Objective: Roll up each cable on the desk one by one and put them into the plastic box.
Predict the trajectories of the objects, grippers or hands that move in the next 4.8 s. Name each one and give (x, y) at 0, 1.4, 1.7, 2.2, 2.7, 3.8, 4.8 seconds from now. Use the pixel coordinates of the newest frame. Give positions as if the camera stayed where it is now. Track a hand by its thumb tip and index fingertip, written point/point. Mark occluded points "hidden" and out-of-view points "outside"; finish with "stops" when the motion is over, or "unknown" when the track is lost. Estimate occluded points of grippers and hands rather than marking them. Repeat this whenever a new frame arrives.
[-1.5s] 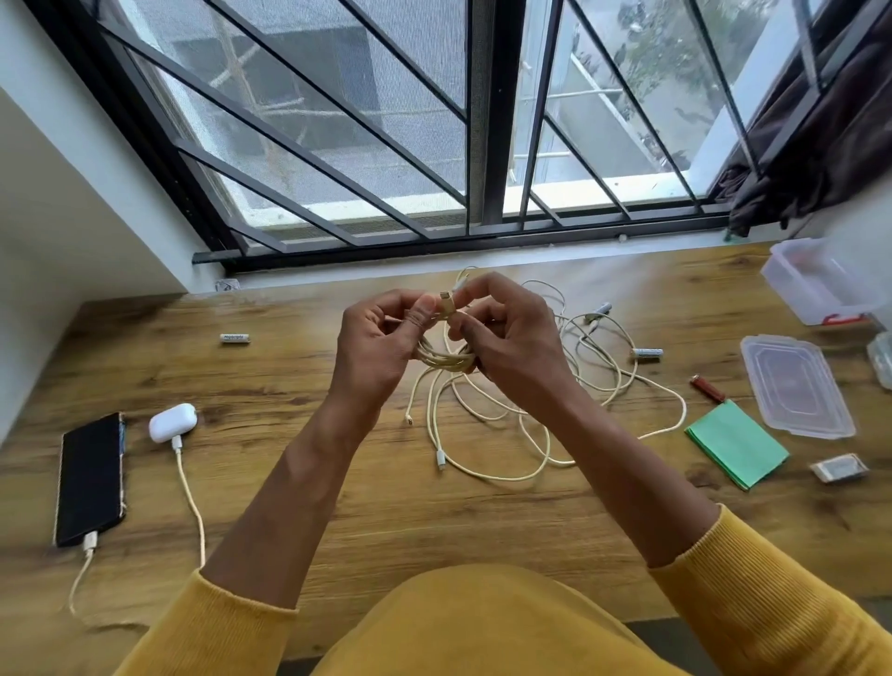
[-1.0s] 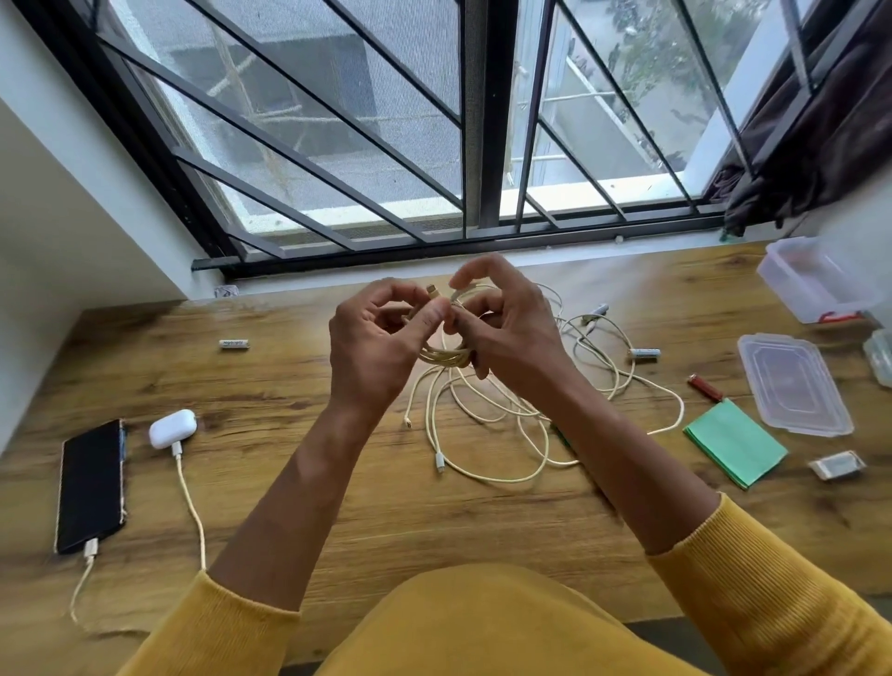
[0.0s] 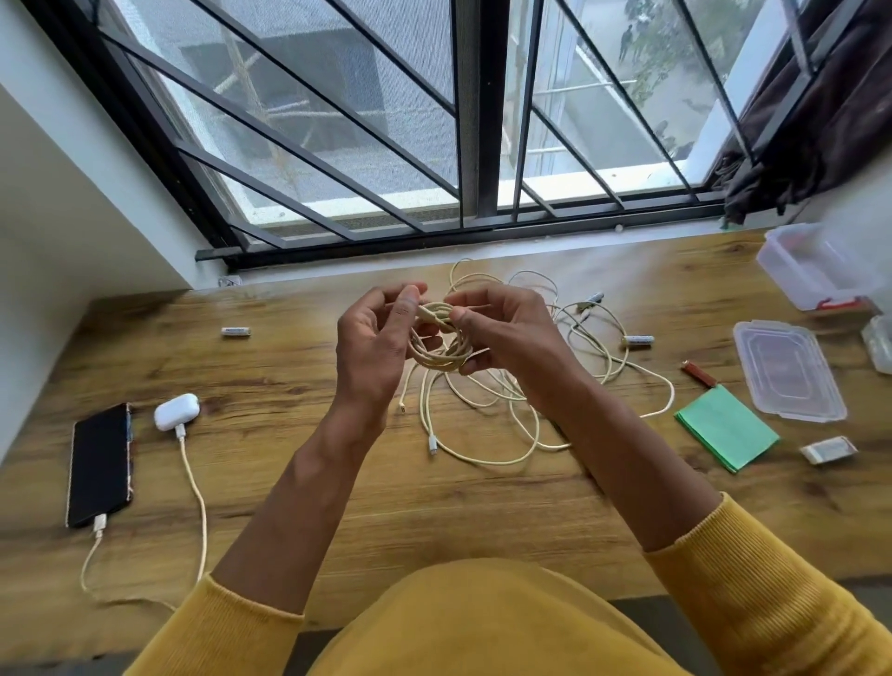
cream charging cable: (440, 339) (656, 356) (750, 310) (834, 244) (810, 246) (769, 250) (425, 363)
clear plastic box with red clips: (813, 266) (813, 266) (813, 266) (813, 266) (813, 266) (787, 257) (442, 360)
left hand: (408, 293)/(420, 291) (630, 348)/(637, 337) (719, 295)/(734, 290) (828, 234)/(823, 231) (801, 248)/(797, 247) (740, 232)/(735, 228) (387, 387)/(382, 382)
right hand: (454, 315)/(451, 309) (686, 352)/(687, 349) (787, 309)/(786, 303) (855, 252)/(861, 240) (825, 249)/(819, 253) (869, 266)/(849, 255) (505, 330)/(494, 313)

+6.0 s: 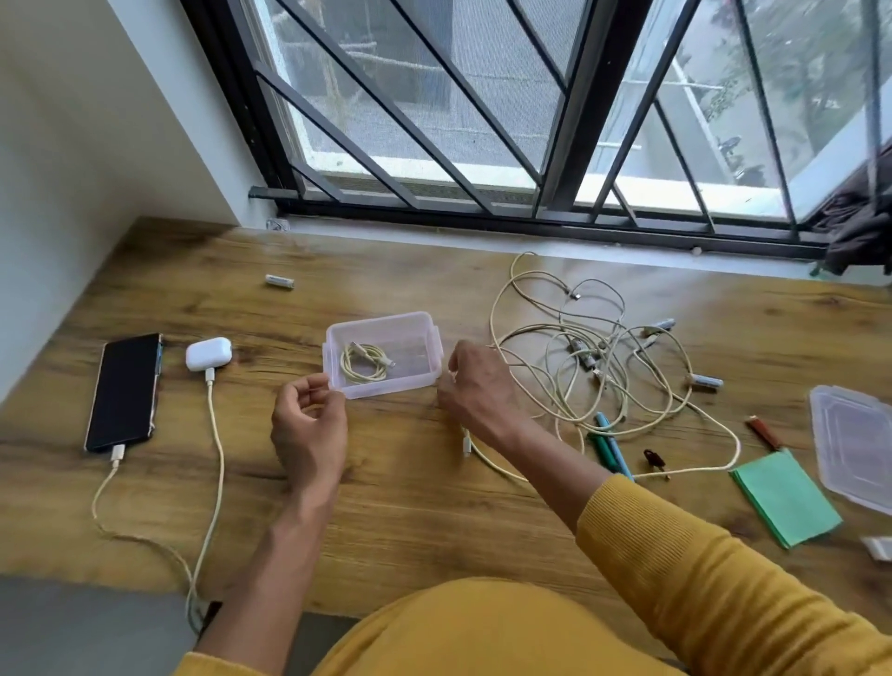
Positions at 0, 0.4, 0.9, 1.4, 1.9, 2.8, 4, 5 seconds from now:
cream charging cable: hidden (484, 371) (543, 353) (603, 371) (632, 357) (644, 333) (616, 307) (664, 266)
left hand: (330, 391)/(324, 380) (397, 390)/(405, 375) (514, 344)/(525, 344) (558, 329)/(573, 319) (591, 319)/(611, 293) (616, 409)/(628, 405) (621, 296)/(606, 275) (633, 304)/(639, 343)
right hand: (448, 370)/(457, 371) (465, 390)/(465, 395) (563, 357)/(551, 362) (654, 394)/(636, 395) (647, 391)/(606, 397) (674, 266)/(661, 227) (636, 310)/(622, 360) (662, 257)/(632, 252)

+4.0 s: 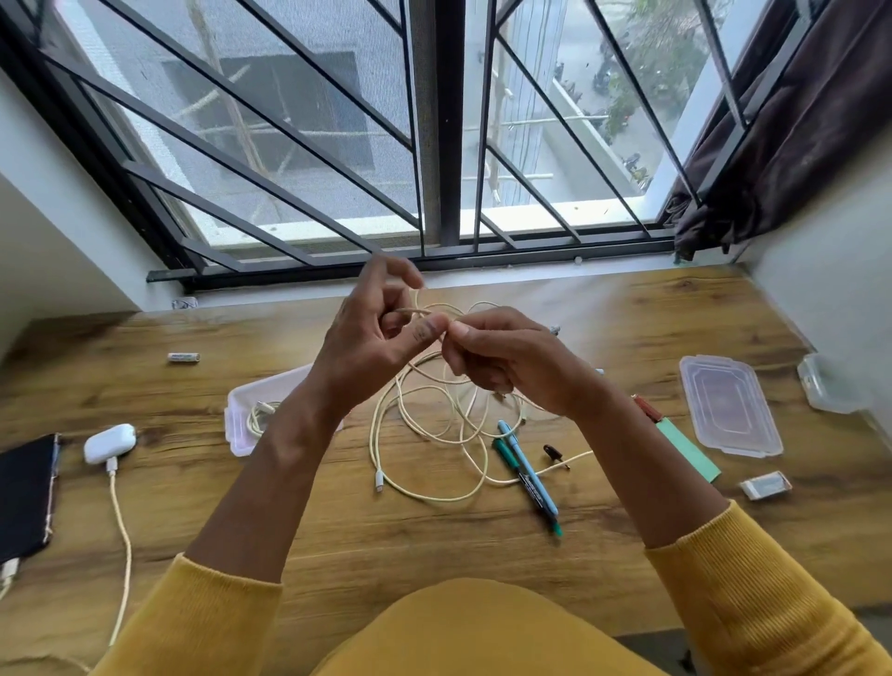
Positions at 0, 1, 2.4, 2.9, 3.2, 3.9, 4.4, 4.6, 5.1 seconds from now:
cream charging cable: (439, 323) (478, 282) (486, 241) (487, 276) (468, 271) (459, 280) (486, 267) (480, 270) (451, 349)
left hand: (441, 314)/(427, 299) (458, 318)/(473, 350) (426, 348)/(435, 374) (491, 359)/(489, 393) (464, 317)/(458, 354) (406, 274)/(413, 320) (472, 341)/(482, 358) (478, 343)/(476, 355) (434, 334)/(419, 332)
right hand: (455, 324)/(454, 367) (477, 275)/(455, 275) (524, 222)/(495, 228) (491, 239)/(460, 224) (460, 280)/(439, 263) (473, 258)/(427, 295) (486, 248)/(445, 238) (459, 283)/(430, 268) (451, 307)/(427, 386)

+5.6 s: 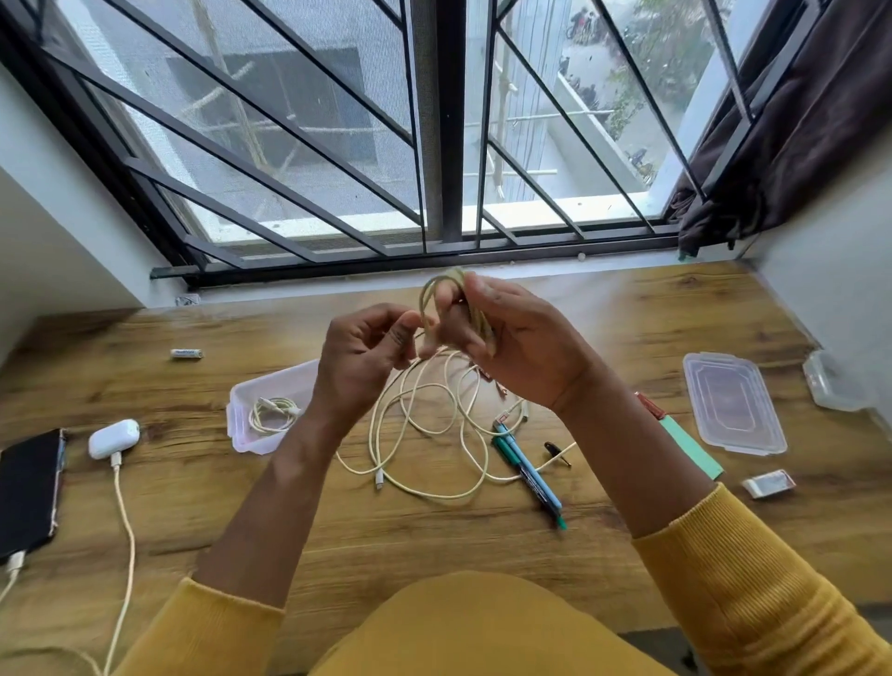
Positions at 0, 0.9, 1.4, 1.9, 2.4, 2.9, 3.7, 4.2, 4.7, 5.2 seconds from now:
cream charging cable: (453, 302) (459, 316) (452, 356) (453, 344) (445, 356) (437, 365) (411, 359) (397, 373) (415, 386) (386, 355)
left hand: (415, 317)/(427, 321) (453, 329)/(445, 317) (455, 348)/(461, 320) (427, 293)/(422, 321) (421, 299)/(427, 312) (422, 286)/(414, 355) (381, 289)/(376, 359) (385, 302)/(371, 369) (405, 312)/(391, 382) (353, 284)/(377, 351)
right hand: (462, 281)/(428, 306) (449, 297)/(416, 304) (424, 321)/(404, 351) (439, 306)/(452, 365) (443, 315)/(449, 350) (430, 310)/(443, 340) (423, 310)/(416, 328) (420, 329)/(420, 340) (413, 301)/(428, 331) (381, 356)/(390, 354)

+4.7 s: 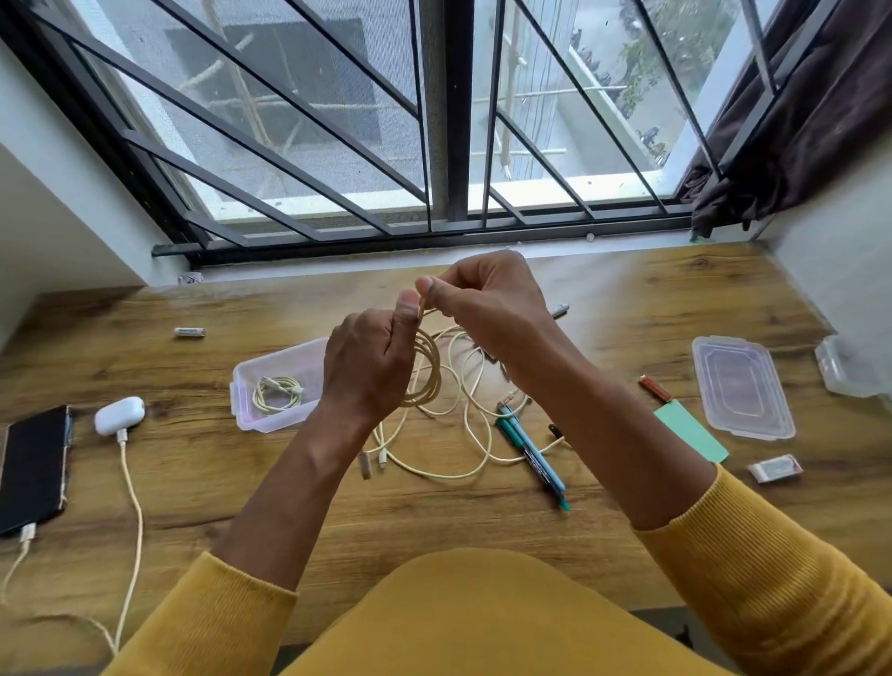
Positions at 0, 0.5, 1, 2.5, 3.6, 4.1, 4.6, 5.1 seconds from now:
cream charging cable: (420, 365) (390, 334) (409, 327) (375, 308) (388, 310) (406, 320) (417, 328) (397, 313)
left hand: (409, 289)/(394, 362) (356, 260)/(380, 330) (400, 265)/(392, 317) (320, 267)/(350, 304) (339, 271)/(367, 308) (359, 278)/(384, 309) (374, 280)/(399, 304) (354, 268)/(366, 307)
right hand: (417, 278)/(433, 310) (385, 334)/(393, 332) (396, 328)/(437, 292) (402, 385)/(403, 381) (408, 320)/(406, 310) (431, 322)/(427, 292) (401, 311)/(407, 296) (425, 303)/(434, 294)

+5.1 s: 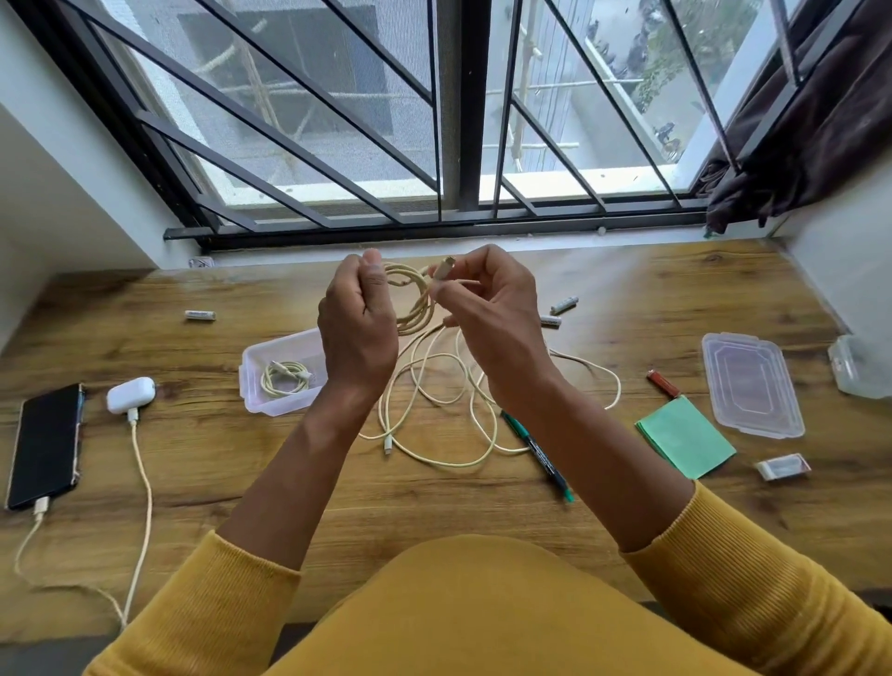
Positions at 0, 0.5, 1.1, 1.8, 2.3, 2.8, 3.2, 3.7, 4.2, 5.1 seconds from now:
cream charging cable: (407, 298) (415, 303) (419, 306) (419, 301) (415, 304) (414, 292) (412, 297) (420, 306) (375, 351) (310, 361)
left hand: (365, 252)/(376, 292) (385, 253)/(386, 286) (390, 259)/(395, 294) (389, 245)/(392, 289) (401, 252)/(391, 288) (392, 236)/(395, 280) (384, 242)/(397, 283) (377, 257)/(419, 285) (342, 359)/(349, 342) (283, 367)/(290, 358)
right hand: (436, 289)/(445, 280) (433, 284)/(427, 270) (452, 306)/(440, 302) (435, 291)/(434, 282) (432, 300)/(441, 285) (437, 272)/(442, 259) (448, 269)/(432, 268) (439, 284)/(436, 282) (396, 347)/(397, 340) (318, 344)/(327, 338)

